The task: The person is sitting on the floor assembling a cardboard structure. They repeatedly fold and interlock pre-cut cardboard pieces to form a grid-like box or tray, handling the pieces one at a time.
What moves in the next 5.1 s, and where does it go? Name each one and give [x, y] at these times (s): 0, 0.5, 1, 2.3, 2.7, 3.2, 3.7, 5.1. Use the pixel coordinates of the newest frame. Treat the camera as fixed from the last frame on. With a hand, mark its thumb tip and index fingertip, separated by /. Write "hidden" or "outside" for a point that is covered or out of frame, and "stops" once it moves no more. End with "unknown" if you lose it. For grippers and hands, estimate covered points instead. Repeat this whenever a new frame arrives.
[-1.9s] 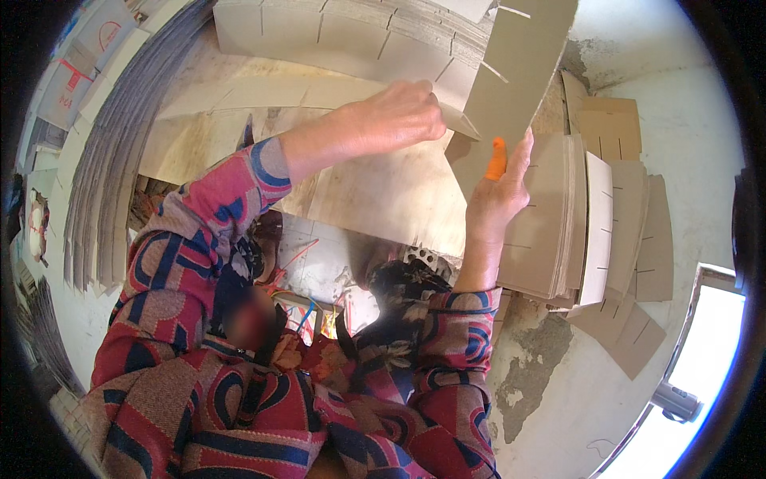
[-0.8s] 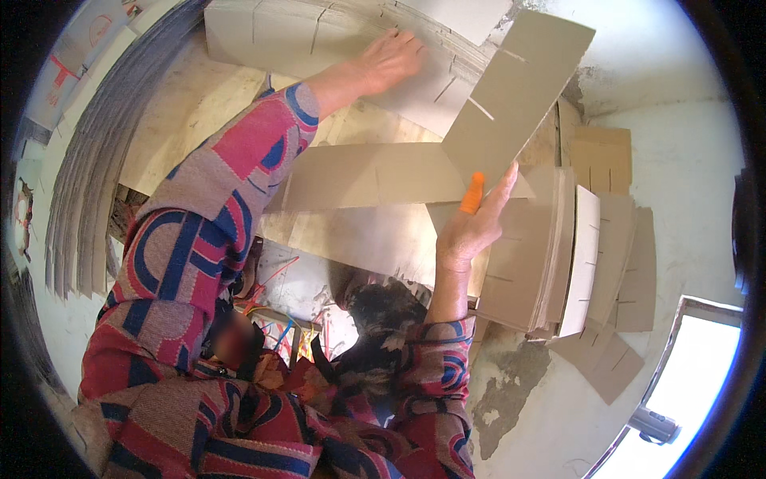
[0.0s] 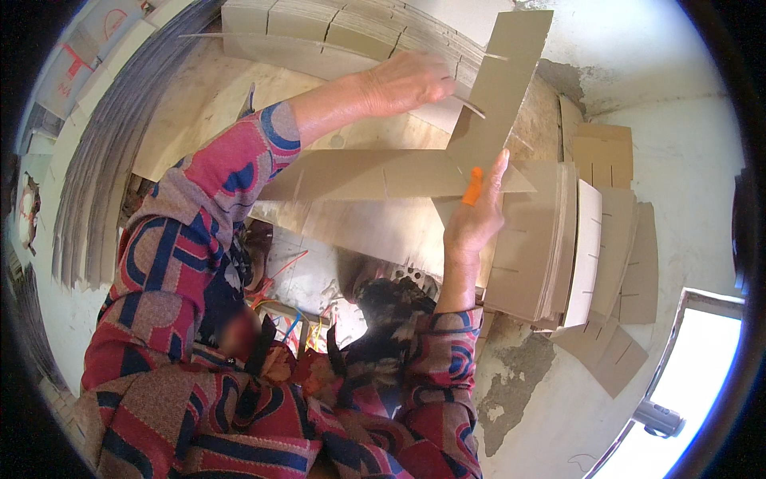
short slotted cardboard strip: [494, 117] [484, 125] [494, 128] [479, 135] [459, 178] [449, 211] stops
long slotted cardboard strip: [365, 175] [364, 180] [348, 187] [362, 206] [346, 242] [353, 234] [337, 195] [327, 183]
long slotted cardboard strip: [341, 50] [346, 73] [364, 143] [376, 157] [358, 175] [318, 128] stops
long slotted cardboard strip: hidden hidden [354, 73] [355, 48] [338, 95] [369, 134] [369, 134] [295, 89]
short slotted cardboard strip: hidden hidden hidden hidden hidden [523, 229] [526, 222] [414, 171]
left hand: [430, 90]/[435, 89] [423, 99]/[426, 98] [431, 76]/[427, 52] [446, 68]/[453, 68] [425, 106]/[418, 99] [362, 141]/[374, 108] [311, 187]/[307, 173] [334, 101]/[337, 88]
right hand: [473, 184]/[501, 152] [465, 185]/[503, 155] [469, 191]/[507, 166] [464, 209]/[489, 179] [469, 252]/[482, 210] [533, 251]/[551, 252] [544, 253]/[550, 252] [447, 223]/[457, 163]

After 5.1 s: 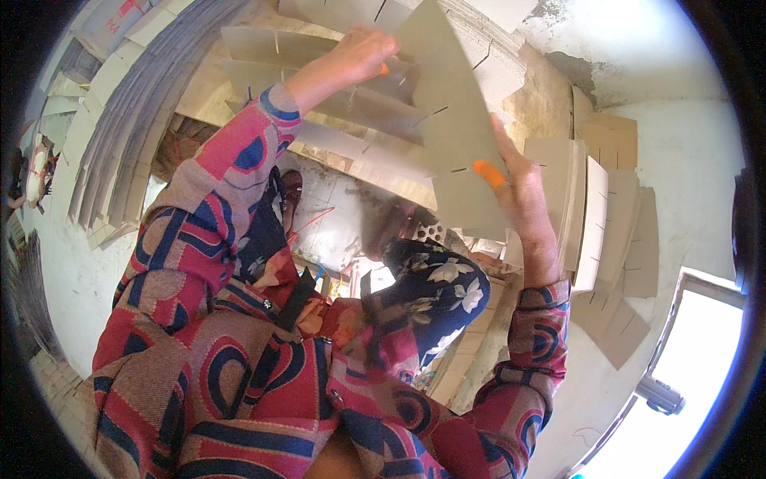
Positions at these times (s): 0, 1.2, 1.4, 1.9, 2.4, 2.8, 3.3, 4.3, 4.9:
long slotted cardboard strip: [347, 146] [347, 146] [347, 146] [347, 146] [344, 144] [350, 140] [356, 136] [397, 152] [397, 152]
short slotted cardboard strip: [455, 126] [422, 139] stops
short slotted cardboard strip: hidden [542, 206] [542, 224] [571, 186] [409, 101] [393, 96] [376, 88] [366, 113] [366, 113]
short slotted cardboard strip: hidden hidden hidden hidden hidden hidden hidden [542, 202] [570, 95]
left hand: [383, 65]/[386, 54] [370, 156]/[382, 127] [354, 139]/[367, 117] [338, 141]/[345, 114] [350, 141]/[347, 132] [338, 135]/[337, 127] [344, 124]/[343, 122] [328, 128]/[326, 105] [289, 115]/[285, 87]
right hand: [484, 169]/[495, 117] [547, 237]/[569, 233] [554, 229]/[570, 226] [582, 193]/[626, 187] [437, 146]/[466, 84] [423, 133]/[437, 73] [399, 123]/[399, 79] [546, 234]/[563, 229] [567, 150]/[601, 138]

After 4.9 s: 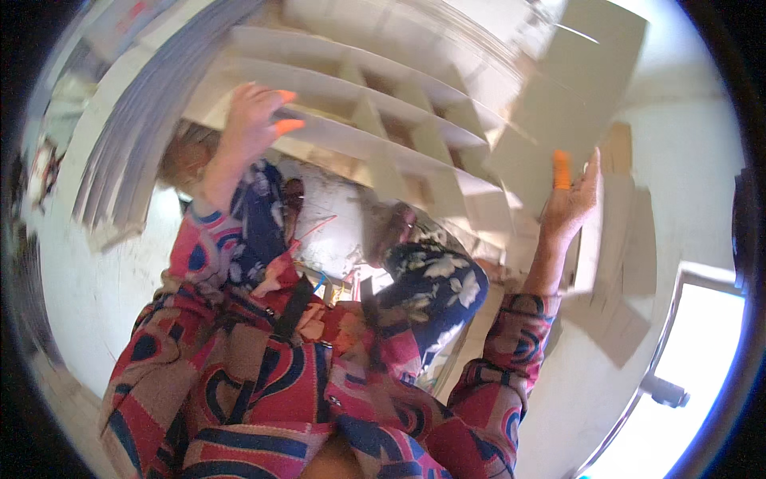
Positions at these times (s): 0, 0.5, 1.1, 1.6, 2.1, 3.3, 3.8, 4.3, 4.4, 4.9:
long slotted cardboard strip: [353, 144] [317, 141] [317, 137] [357, 136] [358, 117] hidden hidden hidden hidden hidden
short slotted cardboard strip: [563, 102] [335, 66] [320, 68] [312, 94] [292, 54] hidden hidden hidden hidden hidden
short slotted cardboard strip: hidden hidden hidden hidden hidden [544, 205] [591, 195] [564, 105] [558, 108] [547, 95]
left hand: [295, 124]/[291, 97] [300, 121]/[292, 114] [302, 117]/[296, 112] [302, 114]/[300, 102] [342, 71]/[359, 53] [351, 77]/[352, 55] [442, 56]/[450, 44] [441, 55]/[445, 52] [440, 55]/[443, 53] [438, 64]/[435, 65]
right hand: [561, 155]/[594, 142] [370, 90]/[378, 35] [352, 80]/[345, 27] [328, 103]/[331, 93] [405, 152]/[418, 114] [546, 231]/[566, 227] [585, 219]/[579, 233] [555, 140]/[554, 144] [548, 136]/[546, 142] [526, 133]/[541, 128]

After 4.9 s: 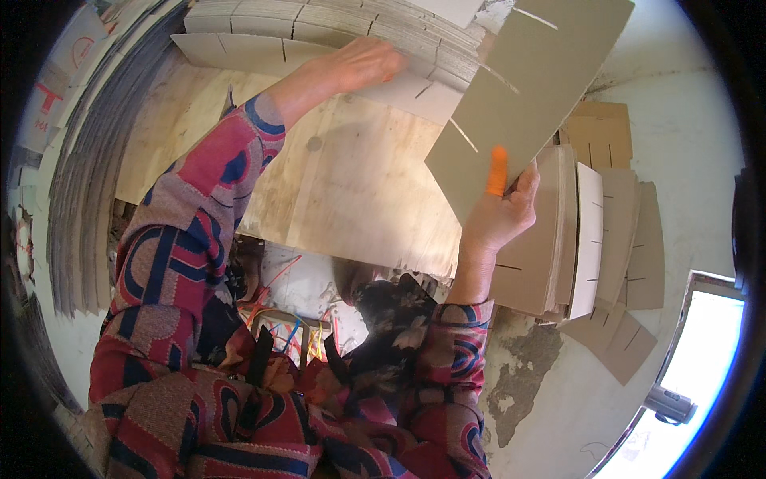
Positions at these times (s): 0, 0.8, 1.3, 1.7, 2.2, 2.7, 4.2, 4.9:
short slotted cardboard strip: [527, 102] [499, 99] [494, 91] [478, 95] [482, 114] [479, 102] [445, 191] [451, 208]
long slotted cardboard strip: [317, 62] [321, 135] [353, 161] [347, 168] [340, 178] [359, 186] [348, 244] [337, 230]
long slotted cardboard strip: hidden [327, 46] [325, 46] [325, 49] [340, 112] [374, 128] [360, 225] [252, 199]
long slotted cardboard strip: hidden hidden hidden hidden [314, 30] [328, 47] [333, 116] [330, 117]
left hand: [379, 72]/[376, 73] [419, 181]/[422, 168] [393, 56]/[393, 45] [402, 62]/[407, 58] [438, 111]/[420, 80] [396, 54]/[398, 44] [400, 123]/[392, 105] [296, 236]/[299, 202]
right hand: [500, 159]/[520, 150] [465, 159]/[499, 138] [467, 159]/[509, 134] [467, 159]/[499, 126] [464, 174]/[494, 142] [456, 182]/[494, 143] [465, 228]/[474, 199] [551, 251]/[562, 256]

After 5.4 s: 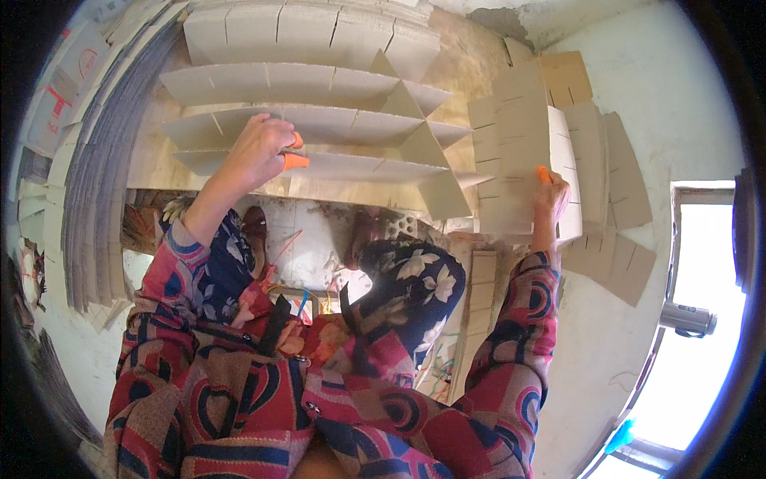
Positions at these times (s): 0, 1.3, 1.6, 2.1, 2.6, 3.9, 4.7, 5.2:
long slotted cardboard strip: [329, 165] [296, 168] [295, 171] [298, 161] stops
long slotted cardboard strip: [309, 86] [309, 86] [309, 86] [262, 71] [269, 71] [257, 70] stops
short slotted cardboard strip: [523, 146] [392, 110] [389, 104] [384, 100] [374, 111] [365, 122] stops
short slotted cardboard strip: hidden hidden hidden hidden hidden [440, 81] [322, 89] [315, 87]
left hand: [296, 161]/[292, 146] [308, 167]/[297, 168] [307, 167]/[297, 164] [301, 68]/[304, 53] [303, 70]/[305, 59] [281, 165]/[277, 148] [291, 154]/[285, 151] [289, 150]/[288, 150]
right hand: [540, 168]/[542, 176] [438, 136]/[443, 102] [432, 134]/[439, 101] [429, 128]/[432, 95] [407, 130]/[403, 100] [483, 141]/[508, 103] [375, 127]/[372, 74] [369, 130]/[365, 80]

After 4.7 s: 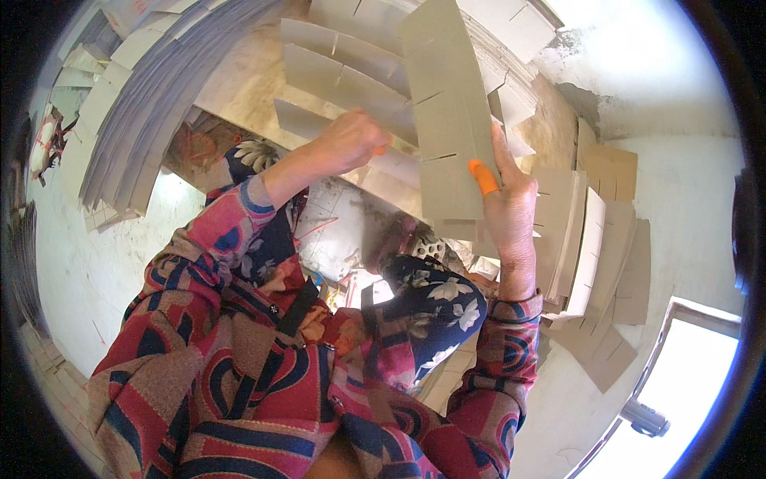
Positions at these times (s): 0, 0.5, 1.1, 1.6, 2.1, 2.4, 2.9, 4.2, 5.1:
long slotted cardboard strip: [383, 156] [385, 158] [384, 155] [384, 155] [389, 155] [412, 167] [412, 167] [343, 144] [393, 149]
short slotted cardboard strip: [452, 114] [445, 108] [437, 109] [421, 111] [403, 124] [403, 130] stops
short slotted cardboard strip: hidden hidden hidden hidden hidden [551, 223] [546, 226] [365, 76] [339, 91]
left hand: [379, 150]/[375, 145] [379, 146]/[378, 146] [378, 146]/[376, 144] [380, 146]/[379, 145] [385, 150]/[383, 146] [384, 159]/[391, 135] [354, 136]/[361, 110] [338, 129]/[332, 124] [340, 124]/[349, 92]
right hand: [478, 166]/[497, 123] [472, 165]/[488, 123] [467, 165]/[480, 123] [445, 166]/[455, 125] [412, 174]/[417, 135] [495, 189]/[509, 173] [549, 252]/[563, 255] [395, 98]/[405, 48] [401, 81]/[413, 73]

